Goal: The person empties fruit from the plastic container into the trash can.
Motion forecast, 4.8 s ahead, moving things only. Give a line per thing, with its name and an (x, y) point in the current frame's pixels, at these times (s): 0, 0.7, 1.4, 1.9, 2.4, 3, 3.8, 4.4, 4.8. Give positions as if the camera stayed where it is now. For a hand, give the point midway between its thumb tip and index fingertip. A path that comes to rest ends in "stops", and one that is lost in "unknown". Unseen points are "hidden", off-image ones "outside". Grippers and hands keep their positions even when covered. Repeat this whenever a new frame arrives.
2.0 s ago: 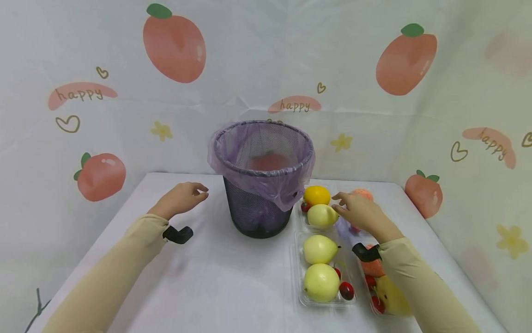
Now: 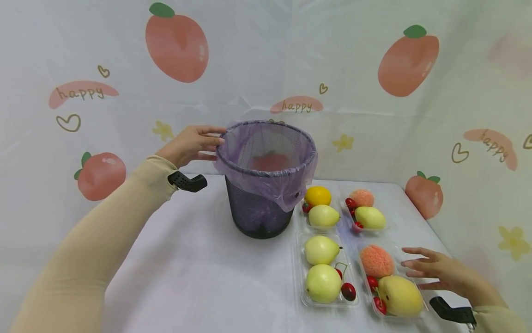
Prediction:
clear plastic container: (391, 282) (391, 282) (391, 282) (391, 282) (389, 280) (390, 280) (400, 265) (384, 224) (375, 198)
fuzzy pink peach: (377, 261) (377, 261) (377, 261) (375, 262) (373, 259) (373, 260) (386, 245) (372, 204) (362, 177)
large yellow peach with red blush: (400, 296) (400, 296) (400, 296) (400, 296) (397, 295) (397, 294) (407, 278) (393, 233) (382, 203)
pair of bright red cherries: (377, 294) (377, 294) (377, 294) (376, 295) (372, 295) (372, 295) (381, 275) (366, 231) (352, 205)
right hand: (404, 260) (404, 271) (406, 274) (408, 273) (406, 268) (406, 268) (420, 257) (406, 214) (396, 187)

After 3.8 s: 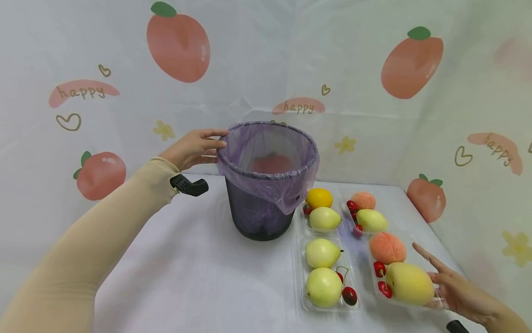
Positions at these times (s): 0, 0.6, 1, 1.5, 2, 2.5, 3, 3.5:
clear plastic container: (403, 270) (388, 228) (379, 203) (374, 156) (345, 127) (306, 123) (296, 128) (296, 124)
fuzzy pink peach: (388, 249) (375, 208) (365, 181) (362, 138) (334, 108) (305, 105) (295, 112) (291, 110)
large yellow peach with red blush: (410, 283) (396, 237) (385, 206) (382, 162) (349, 130) (310, 129) (294, 137) (289, 139)
pair of bright red cherries: (382, 279) (368, 235) (354, 208) (348, 166) (318, 138) (290, 146) (284, 158) hidden
right hand: (423, 262) (409, 218) (400, 190) (396, 146) (366, 112) (333, 102) (315, 105) (306, 103)

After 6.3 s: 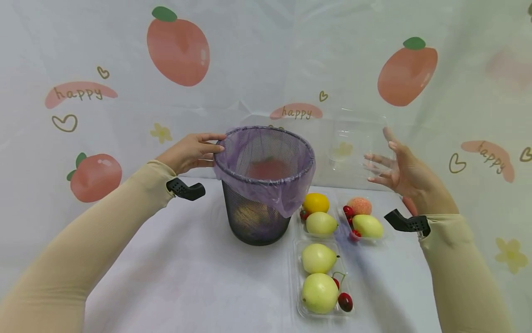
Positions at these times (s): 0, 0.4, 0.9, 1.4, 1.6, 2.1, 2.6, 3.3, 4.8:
clear plastic container: (359, 143) (371, 171) (386, 217) (396, 261) (398, 275) (395, 292) (394, 293) (392, 298) (392, 298)
right hand: (386, 132) (399, 161) (406, 204) (412, 251) (413, 265) (411, 280) (415, 283) (414, 286) (349, 253)

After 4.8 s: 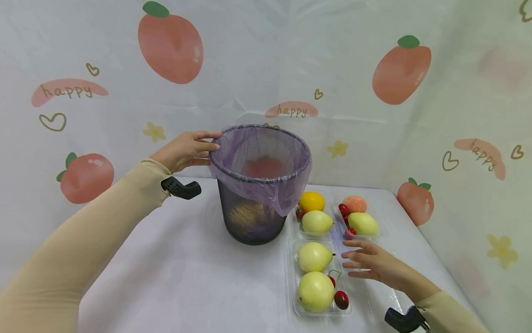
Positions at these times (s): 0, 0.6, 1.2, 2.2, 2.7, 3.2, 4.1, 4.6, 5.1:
clear plastic container: (321, 278) (321, 278) (321, 278) (311, 276) (312, 276) (312, 276) (329, 259) (349, 243) (358, 216)
yellow pear with stem: (315, 257) (315, 257) (315, 257) (304, 255) (303, 255) (303, 256) (317, 236) (333, 218) (344, 191)
plump yellow-green pear: (316, 291) (316, 291) (316, 291) (305, 290) (306, 290) (305, 291) (320, 272) (339, 257) (347, 228)
pair of dark red cherries: (337, 292) (337, 292) (337, 292) (328, 289) (328, 290) (328, 291) (344, 274) (364, 260) (374, 235)
right hand: (345, 251) (333, 260) (329, 263) (326, 251) (327, 254) (328, 255) (343, 237) (363, 220) (377, 193)

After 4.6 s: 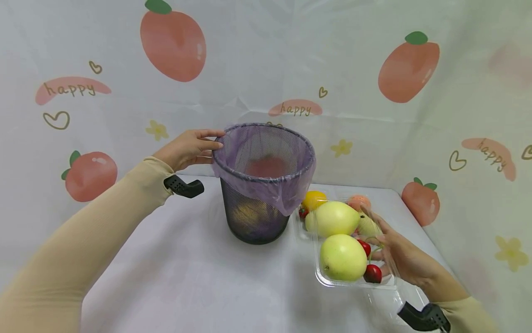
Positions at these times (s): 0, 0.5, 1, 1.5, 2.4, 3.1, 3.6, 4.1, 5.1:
clear plastic container: (353, 244) (363, 217) (357, 179) (335, 150) (307, 123) (297, 126) stops
yellow pear with stem: (337, 218) (349, 191) (343, 154) (325, 127) (305, 106) (296, 111) (292, 111) (289, 111) (285, 115)
plump yellow-green pear: (343, 258) (352, 229) (344, 187) (322, 159) (297, 137) (288, 143) (287, 144) stops
pair of dark red cherries: (368, 262) (380, 236) (372, 197) (351, 167) (325, 138) (311, 139) (309, 139) (306, 139) (305, 141)
right hand: (368, 221) (382, 194) (377, 157) (358, 126) (333, 99) (317, 101) (311, 98) (303, 98) (298, 100)

